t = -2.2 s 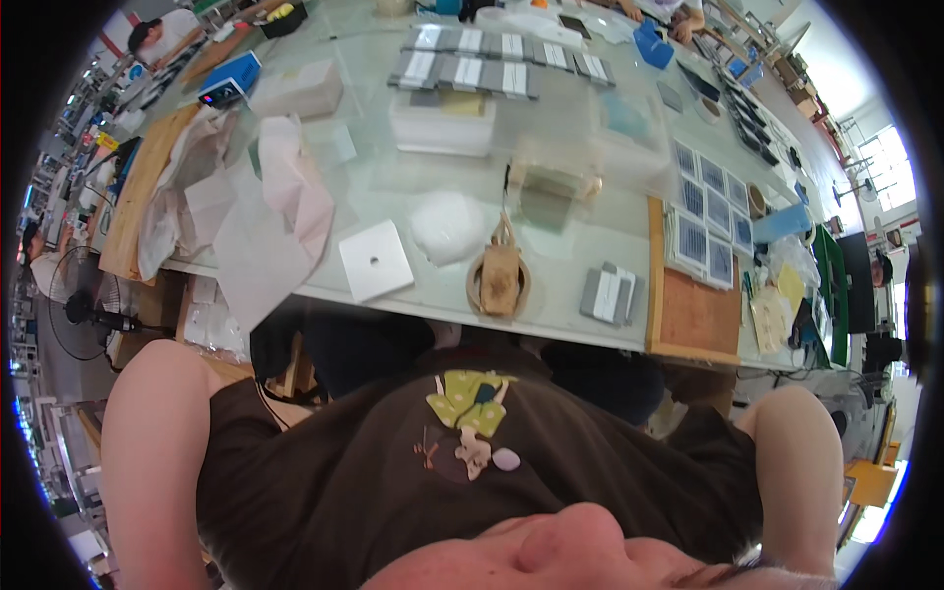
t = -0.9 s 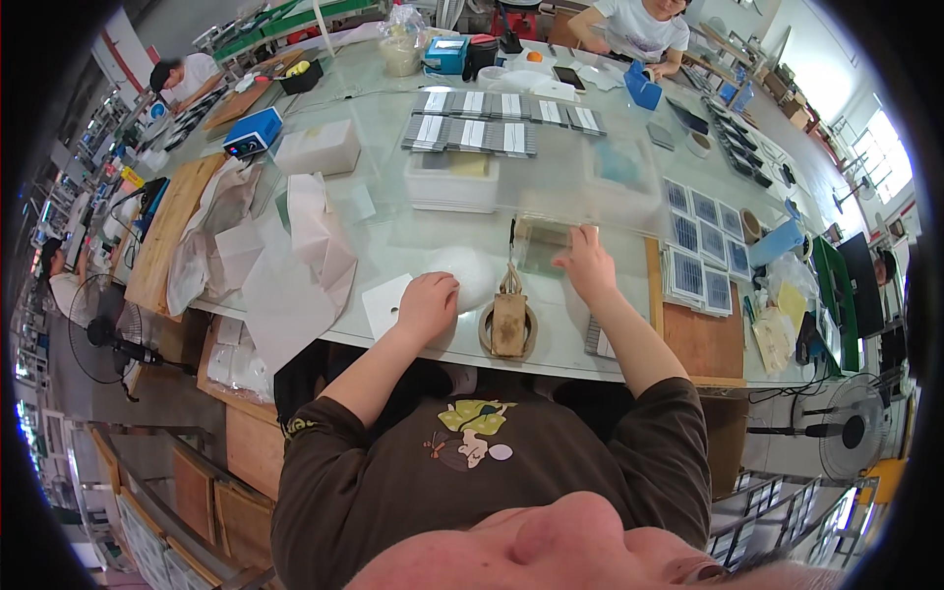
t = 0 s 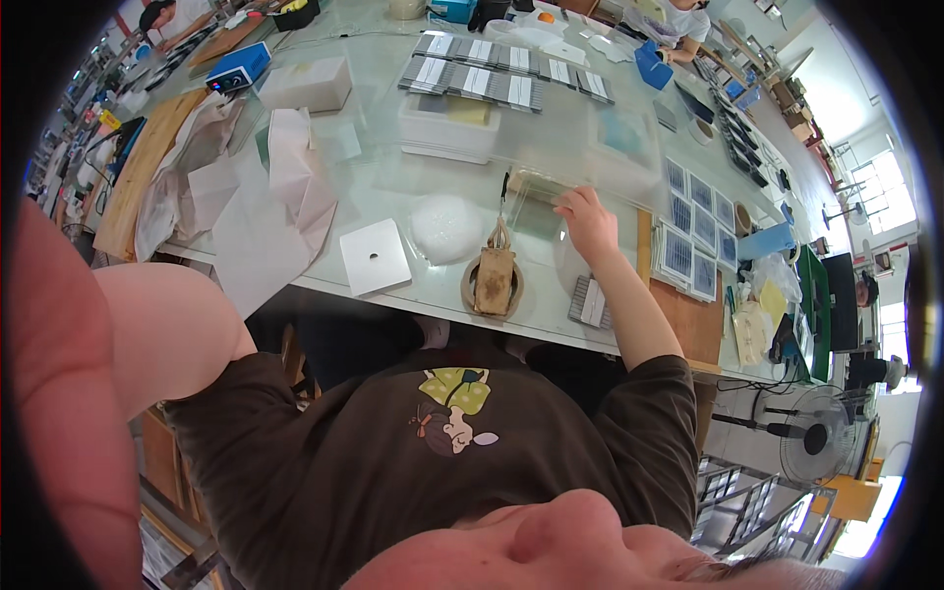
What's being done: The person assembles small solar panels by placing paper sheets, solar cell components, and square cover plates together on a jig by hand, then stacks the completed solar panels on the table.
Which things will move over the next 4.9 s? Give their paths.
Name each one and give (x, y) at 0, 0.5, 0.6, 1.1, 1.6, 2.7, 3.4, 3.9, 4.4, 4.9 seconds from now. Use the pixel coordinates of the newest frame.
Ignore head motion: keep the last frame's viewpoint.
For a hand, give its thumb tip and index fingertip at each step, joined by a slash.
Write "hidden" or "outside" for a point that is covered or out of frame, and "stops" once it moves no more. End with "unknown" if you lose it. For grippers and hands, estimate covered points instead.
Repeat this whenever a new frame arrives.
clear square glass pane: (540, 204) (541, 204) (544, 202) (544, 235) (531, 272) (538, 275) (503, 245) (506, 252) (503, 310) (490, 313)
translucent film sheet: (445, 227) (445, 227) (445, 227) (445, 227) (445, 227) (450, 230) (496, 239) (501, 252) (500, 312) (488, 317)
right hand: (559, 212)/(566, 201) (561, 207)/(564, 200) (569, 202)/(572, 195) (554, 264)/(551, 255) (518, 303)/(525, 289) (541, 303)/(543, 295) (514, 239)/(513, 230) (519, 238)/(512, 237) (516, 297)/(512, 297) (509, 309)/(499, 302)

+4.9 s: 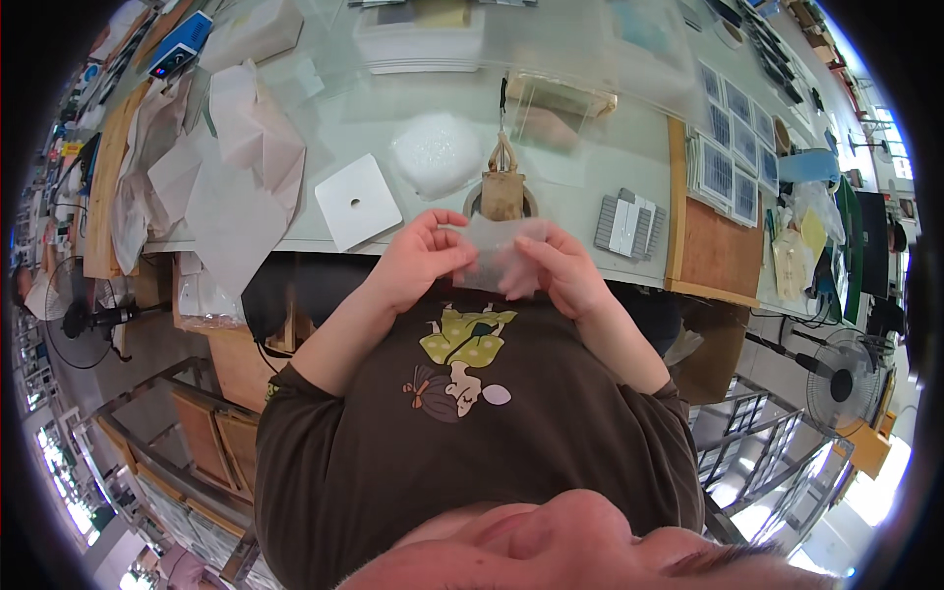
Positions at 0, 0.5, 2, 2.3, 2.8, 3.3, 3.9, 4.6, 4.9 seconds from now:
clear square glass pane: (499, 254) (504, 212) (500, 215) (500, 215) (500, 215) (500, 215) (500, 215) hidden hidden
translucent film sheet: (499, 254) (504, 212) (497, 214) (497, 214) (497, 214) (497, 214) (497, 214) hidden hidden
striped solar cell assembly: (624, 227) (624, 227) (624, 227) (627, 230) (606, 225) (525, 252) (530, 241) (505, 215) (505, 215)
left hand: (469, 251)/(465, 224) (483, 222)/(463, 186) (464, 253)/(472, 241) (466, 258)/(471, 242) (509, 254)/(509, 204) (523, 248)/(521, 208) (481, 218)/(474, 190) (466, 255)/(471, 246) (467, 255)/(474, 246)
right hand: (521, 247)/(509, 238) (529, 220)/(549, 193) (624, 231)/(639, 203) (629, 221)/(641, 205) (616, 206)/(618, 191) (542, 224)/(542, 212) (550, 210)/(550, 203) (513, 185)/(517, 181) (511, 185)/(515, 181)

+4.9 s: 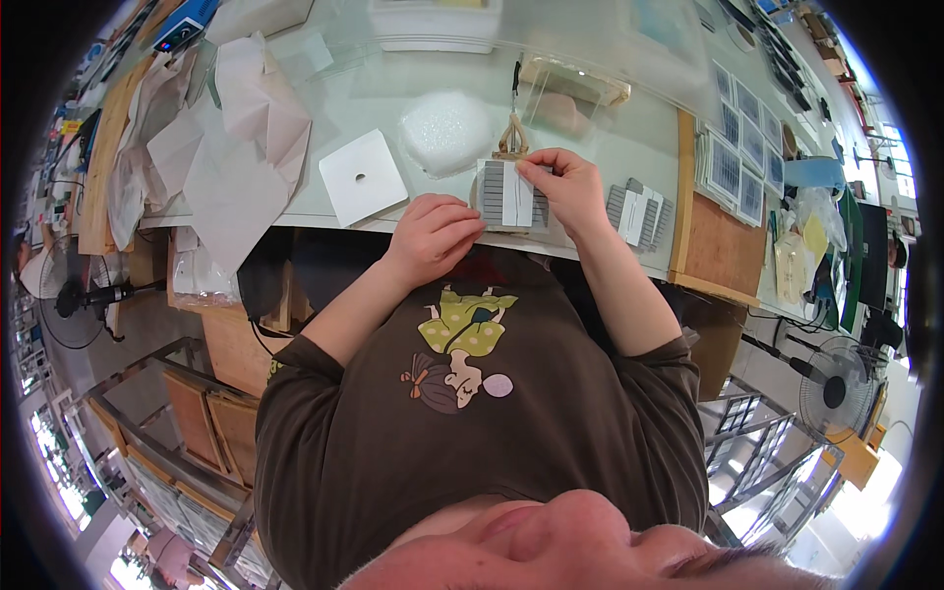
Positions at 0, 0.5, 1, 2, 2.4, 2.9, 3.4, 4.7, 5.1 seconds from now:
white square plate with hole: (361, 178) (361, 178) (361, 178) (361, 178) (361, 178) (361, 178) (362, 175) (512, 193) (513, 195)
left hand: (472, 235)/(481, 224) (470, 237)/(484, 225) (469, 238)/(483, 226) (462, 242)/(480, 225) (460, 240)/(480, 224) (457, 245)/(467, 227) (356, 220)/(345, 193) (491, 208)/(467, 217) (491, 213)/(468, 215)
right hand: (521, 166)/(524, 163) (518, 167)/(521, 165) (555, 166)/(557, 155) (552, 179)/(546, 165) (557, 178)/(546, 167) (567, 179)/(557, 165) (575, 183)/(568, 172) (538, 217)/(549, 194) (538, 221)/(553, 194)

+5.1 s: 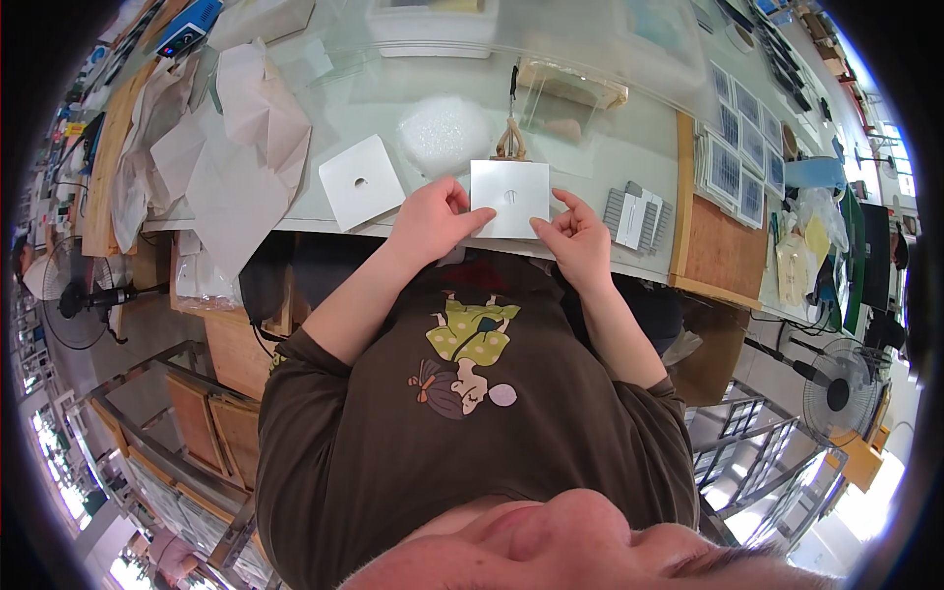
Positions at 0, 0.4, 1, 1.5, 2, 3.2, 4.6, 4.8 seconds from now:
clear square glass pane: hidden hidden (504, 199) (503, 200) (501, 198) (748, 204) (752, 197) (752, 197)
striped solar cell assembly: hidden hidden (504, 199) (503, 200) (501, 198) (748, 204) (752, 197) (752, 197)
white square plate with hole: (510, 199) (508, 198) (504, 199) (502, 200) (502, 197) (747, 204) hidden hidden
left hand: (488, 217)/(466, 220) (466, 221)/(484, 207) (475, 170)/(454, 162) (468, 228)/(472, 240) (465, 227)/(464, 243) (480, 236)/(485, 234) (479, 233)/(482, 229) (455, 238)/(456, 235)
right hand: (536, 225)/(551, 198) (551, 237)/(538, 215) (547, 230)/(562, 204) (535, 220)/(547, 202) (531, 215)/(547, 208) (764, 216)/(762, 217) (623, 150)/(637, 128) (565, 126)/(599, 91)

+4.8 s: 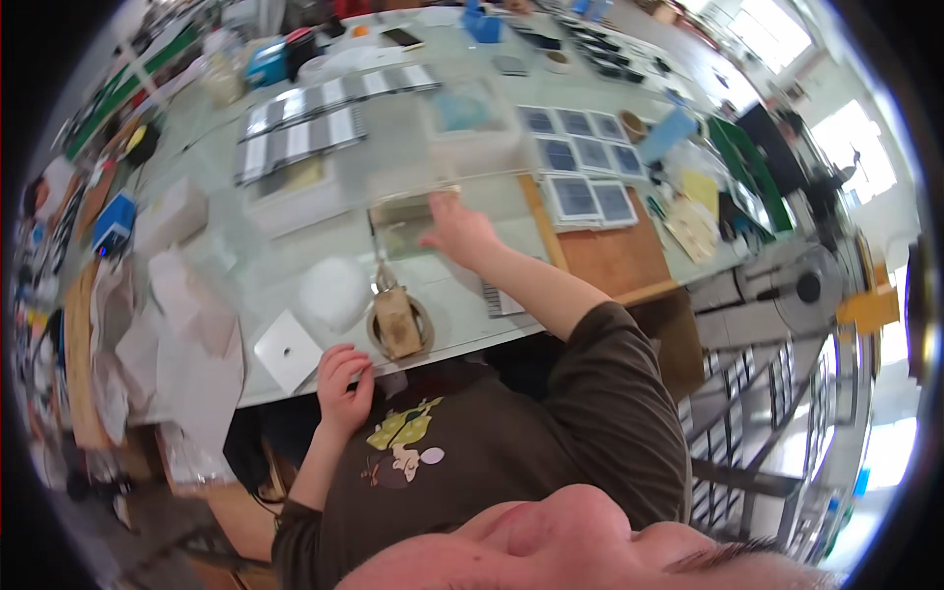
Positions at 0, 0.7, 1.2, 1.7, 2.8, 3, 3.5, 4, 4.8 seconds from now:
clear square glass pane: hidden (423, 209) (439, 299) (445, 298) (401, 321) stops
translucent film sheet: (335, 292) (335, 292) (340, 286) (323, 296) (401, 321) stops
striped solar cell assembly: (501, 298) (501, 298) (501, 298) (501, 298) (501, 298) (501, 298) (501, 298) (514, 282) (507, 271)
left hand: (373, 369)/(371, 366) (358, 352)/(354, 343) (341, 311)/(339, 309) (296, 296)/(303, 290) (388, 328)/(377, 340) (388, 327)/(376, 340) (394, 361)/(379, 347) (387, 363)/(386, 353) (386, 365)/(386, 354)
right hand: (429, 239)/(445, 195) (456, 197)/(448, 179) (446, 303)/(447, 307) (448, 317)/(454, 322) (429, 329)/(436, 300) (429, 328)/(434, 299) (485, 295)/(490, 258) (515, 282)/(520, 254) (514, 259)/(515, 249)

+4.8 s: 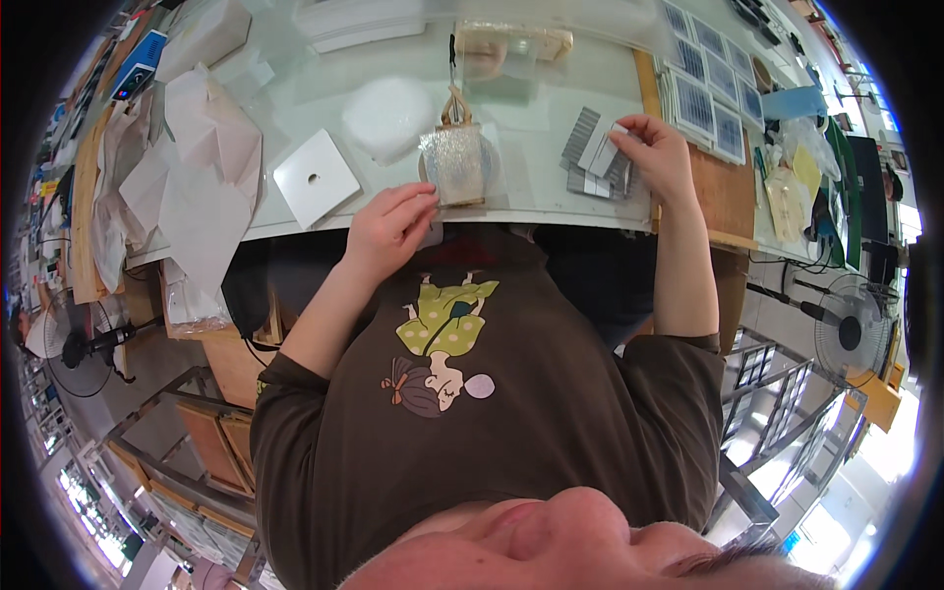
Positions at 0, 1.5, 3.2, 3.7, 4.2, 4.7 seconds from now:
striped solar cell assembly: (599, 147) (601, 168) (581, 121) (580, 160) (577, 160) (496, 142)
right hand: (613, 137)/(616, 127) (628, 149)/(631, 138) (599, 120)/(604, 115) (612, 156)/(619, 146) (597, 155)/(601, 147) (526, 119)/(526, 108)

